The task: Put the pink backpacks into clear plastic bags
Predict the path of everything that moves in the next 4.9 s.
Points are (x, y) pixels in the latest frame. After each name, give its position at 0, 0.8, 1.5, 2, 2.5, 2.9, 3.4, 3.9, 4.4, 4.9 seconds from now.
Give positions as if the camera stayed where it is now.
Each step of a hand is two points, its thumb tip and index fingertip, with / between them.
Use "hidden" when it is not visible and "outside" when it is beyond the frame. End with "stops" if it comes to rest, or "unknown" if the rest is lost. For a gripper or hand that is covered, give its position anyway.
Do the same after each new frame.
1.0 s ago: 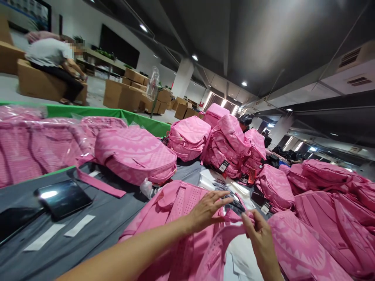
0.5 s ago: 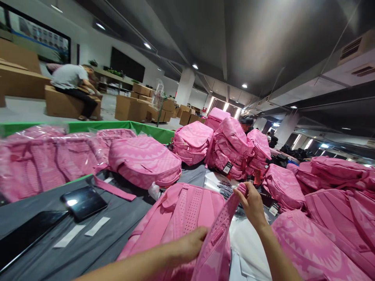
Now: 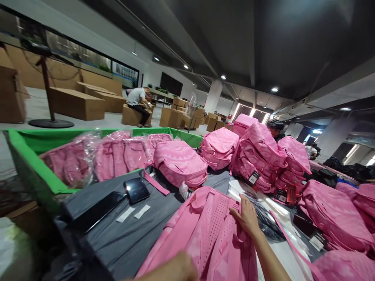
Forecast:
pink patterned backpack: (202, 244) (197, 275) (203, 249) (192, 212) (202, 234) (199, 258) (203, 251) (202, 253) (201, 260) (203, 249)
left hand: (204, 271)/outside (200, 227)/(206, 219) (213, 221)/(218, 207) unknown
right hand: (230, 207)/(236, 198) (230, 241)/(229, 229) (230, 210)/(227, 212) (205, 195)/(200, 194) (222, 201)/(217, 194) (213, 229)/(220, 216) (221, 223)/(223, 215) outside (220, 233)/(219, 231) (208, 235)/(216, 220)

